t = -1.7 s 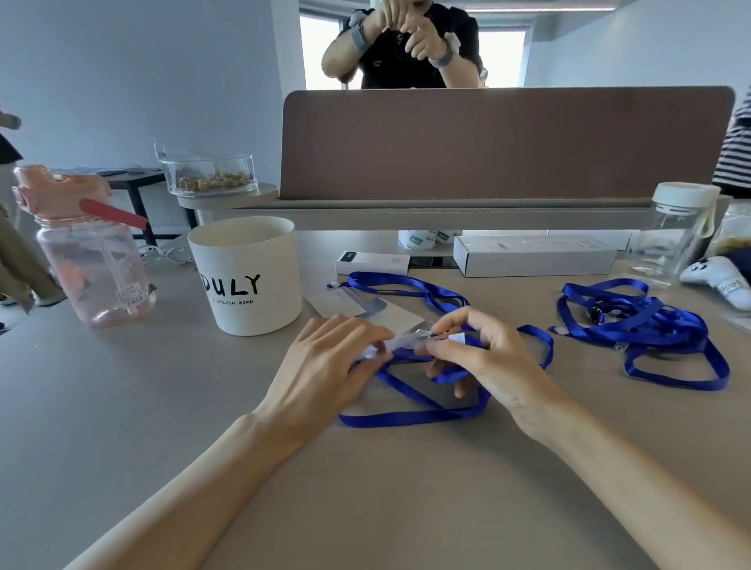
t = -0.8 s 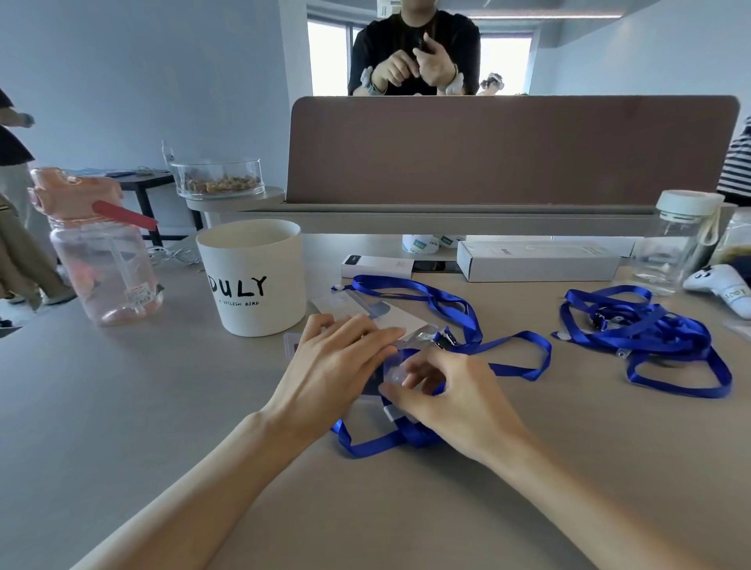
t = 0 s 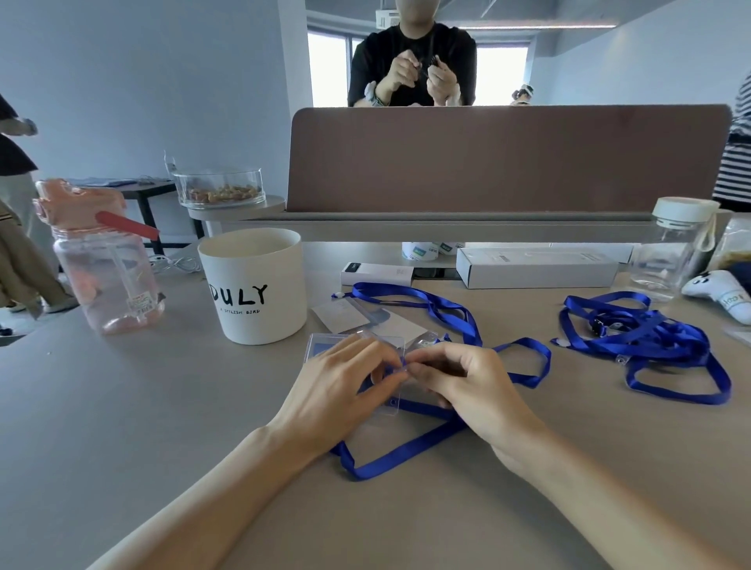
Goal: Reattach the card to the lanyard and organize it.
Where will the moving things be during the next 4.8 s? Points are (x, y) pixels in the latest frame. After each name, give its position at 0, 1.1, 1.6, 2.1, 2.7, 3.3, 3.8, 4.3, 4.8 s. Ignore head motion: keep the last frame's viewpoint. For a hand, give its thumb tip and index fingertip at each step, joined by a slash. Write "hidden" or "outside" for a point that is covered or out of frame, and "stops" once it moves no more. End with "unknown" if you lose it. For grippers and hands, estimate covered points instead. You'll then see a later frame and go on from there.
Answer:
navy card in clear holder: (350, 358) (370, 338) (380, 346) (376, 338) (381, 337) (392, 338) stops
left hand: (405, 371)/(396, 370) (391, 373)/(371, 390) (385, 374)/(367, 390) (396, 371)/(365, 390) (389, 370)/(369, 388) (378, 360)/(365, 380) (379, 371)/(357, 383) (380, 356)/(367, 385) (383, 359)/(373, 386)
right hand: (410, 366)/(402, 361) (407, 372)/(396, 364) (403, 372)/(395, 361) (410, 369)/(402, 361) (408, 374)/(396, 363) (419, 366)/(409, 358) (409, 360)/(409, 352) (415, 369)/(424, 366) (416, 371)/(422, 368)

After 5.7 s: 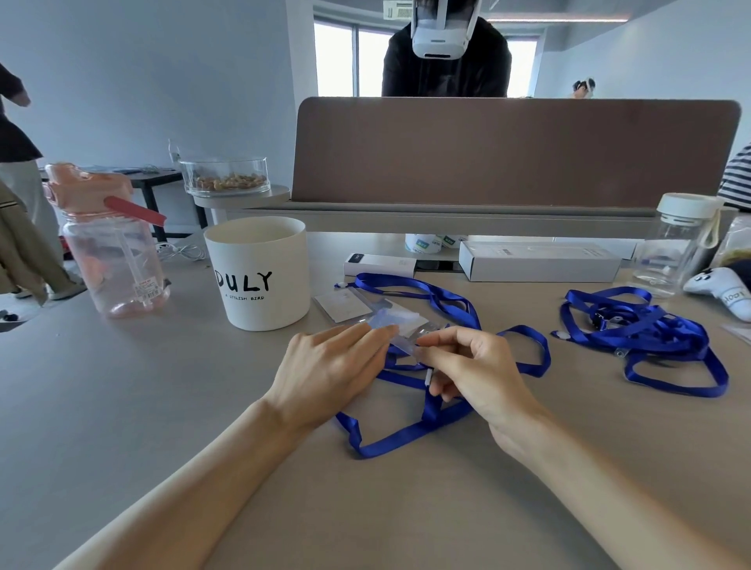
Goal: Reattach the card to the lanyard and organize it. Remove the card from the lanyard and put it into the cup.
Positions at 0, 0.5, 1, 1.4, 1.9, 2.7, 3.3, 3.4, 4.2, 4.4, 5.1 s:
blue lanyard with clear tab: (419, 422) (405, 424) (392, 381) (356, 330) (259, 184) hidden hidden hidden hidden hidden hidden
blue lanyard with white round fastener: hidden hidden hidden hidden hidden hidden hidden hidden (695, 335) (726, 311) outside
left hand: (374, 337)/(386, 335) (366, 330)/(363, 325) (372, 345)/(380, 323) (292, 299)/(314, 276) (210, 131)/(239, 134) (336, 226)/(350, 219) (577, 340)/(582, 320) (589, 350)/(591, 324) (608, 353)/(592, 332) (657, 361)/(662, 324) (689, 257)/(707, 244)
right hand: (413, 347)/(414, 347) (434, 332)/(423, 325) (458, 317)/(450, 318) (440, 326)/(431, 319) (292, 194)/(289, 198) (414, 246)/(398, 248) (630, 369)/(635, 373) (636, 367)/(648, 361) (740, 321)/(713, 334) outside outside

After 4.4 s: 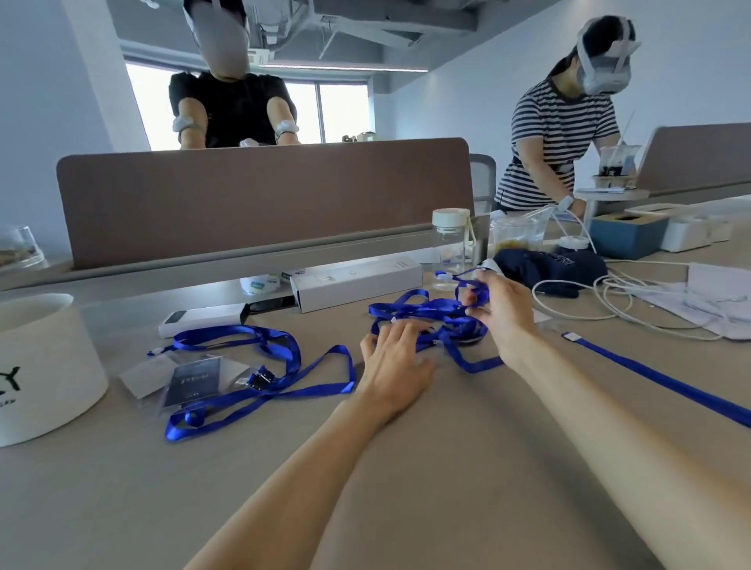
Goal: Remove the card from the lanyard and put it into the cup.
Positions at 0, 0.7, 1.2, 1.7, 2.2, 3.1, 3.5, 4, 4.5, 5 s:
blue lanyard with white round fastener: (460, 300) (495, 277) (370, 309) (122, 409) outside outside outside outside outside outside
left hand: (429, 351)/(430, 319) (423, 264)/(431, 253) (328, 258)/(347, 256) (87, 362)/(79, 376) outside (149, 416)/(167, 409) (163, 444)/(165, 455) (126, 418)/(134, 432) (141, 417)/(148, 426) (127, 404)/(138, 409)
right hand: (475, 277)/(470, 282) (575, 285)/(599, 301) (432, 316)/(413, 314) (167, 389)/(152, 377) (76, 383)/(74, 405) (168, 424)/(170, 422) (171, 418)/(176, 422) (189, 385)/(203, 424) (197, 381)/(192, 410) (204, 387)/(203, 365)

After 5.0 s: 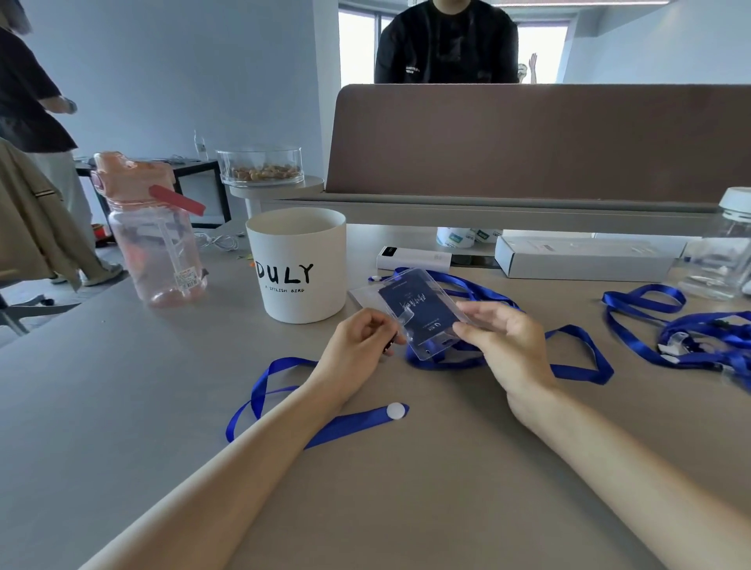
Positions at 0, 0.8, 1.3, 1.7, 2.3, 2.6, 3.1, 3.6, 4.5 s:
navy card in clear holder: (420, 310) (464, 285) (470, 296) (470, 302) (474, 304) (480, 305) (468, 296) (466, 301) (465, 304)
left hand: (390, 321)/(398, 328) (409, 340)/(412, 347) (410, 342)/(417, 352) (426, 337)/(424, 361) (423, 356)/(437, 362) (424, 355)/(435, 362) (415, 355)/(419, 369) (419, 359)/(417, 377) (419, 353)/(424, 373)
right hand: (454, 327)/(456, 306) (448, 336)/(460, 315) (444, 335)/(456, 312) (433, 345)/(438, 323) (430, 350)/(435, 344) (430, 347)/(442, 331) (421, 343)/(421, 334) (421, 350)/(433, 333) (424, 361)/(431, 350)

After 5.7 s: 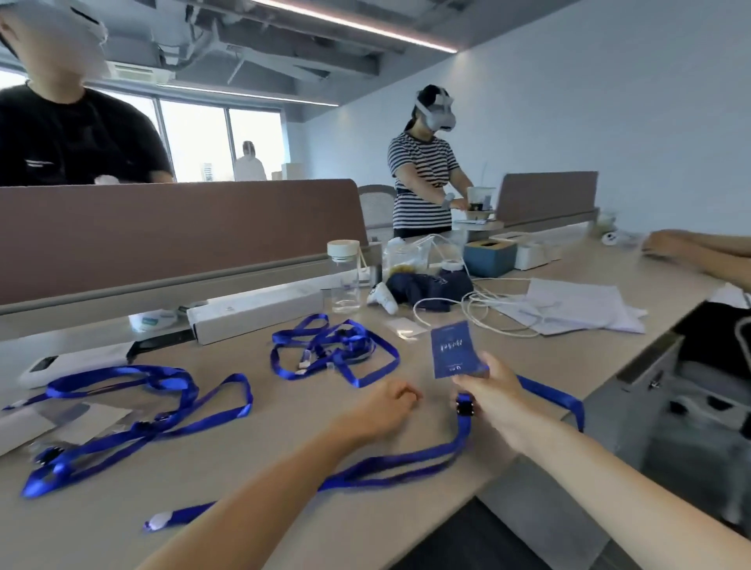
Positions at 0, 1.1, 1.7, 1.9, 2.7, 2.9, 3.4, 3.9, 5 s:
navy card in clear holder: (454, 349) (368, 338) (369, 336) (365, 332) stops
blue lanyard with white round fastener: (370, 470) (380, 469) (391, 436) (401, 411) (479, 381) (481, 381) (478, 383) (484, 389) (370, 352)
left hand: (412, 393)/(426, 399) (376, 341)/(350, 333) (386, 346)/(384, 353) (397, 348)/(377, 349) (429, 361)/(408, 356) (435, 366)/(410, 356) (439, 369)/(410, 354) (438, 369)/(409, 359) (152, 420)/(159, 402)
right hand: (454, 381)/(457, 360) (389, 344)/(387, 346) (442, 376)/(416, 352) (465, 383)/(431, 356) (499, 384)/(480, 386) (502, 388)/(487, 387) (485, 374)/(483, 390) (542, 393)/(536, 405) (219, 407)/(220, 396)

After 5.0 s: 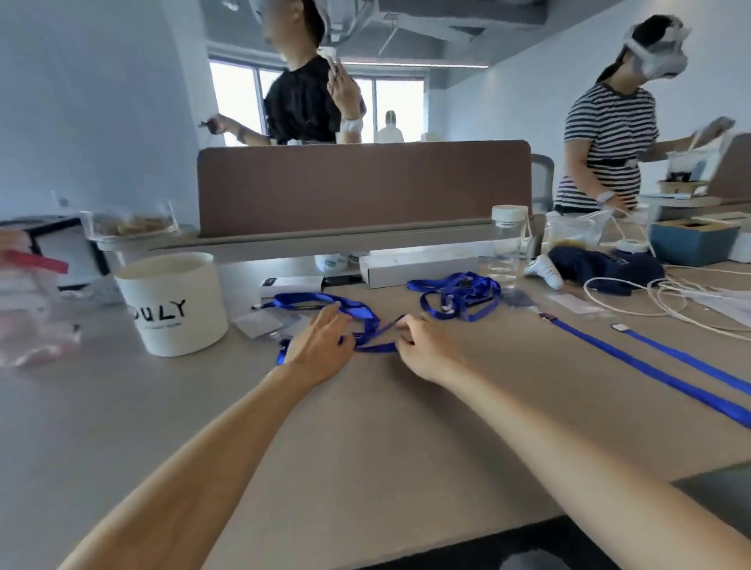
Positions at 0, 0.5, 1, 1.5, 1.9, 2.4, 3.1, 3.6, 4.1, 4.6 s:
white and blue card in clear holder: (289, 326) (302, 325) (330, 283) (310, 292) (286, 337) (262, 359) (273, 358) (273, 353) (267, 353) (299, 366)
blue lanyard with black reel: (358, 343) (358, 343) (332, 349) (324, 351) (330, 351) (325, 356) (333, 362) (336, 359) (335, 360) (325, 353)
plain white card: hidden hidden (304, 314) (282, 326) stops
left hand: (348, 335)/(349, 323) (266, 357)/(288, 335) (273, 348)/(284, 337) (279, 329)/(269, 308) (256, 333)/(247, 320) (312, 362)/(324, 345) (313, 367)/(319, 364) (312, 358)/(313, 357) (314, 355)/(306, 361) (312, 357)/(312, 358)
right hand: (397, 337)/(395, 329) (301, 338)/(327, 323) (330, 303)/(342, 294) (327, 281)/(327, 284) (350, 344)/(354, 354) (336, 351)/(356, 363) (326, 376)/(327, 370) (332, 368)/(337, 364) (326, 373)/(328, 367) (320, 365)/(328, 359)

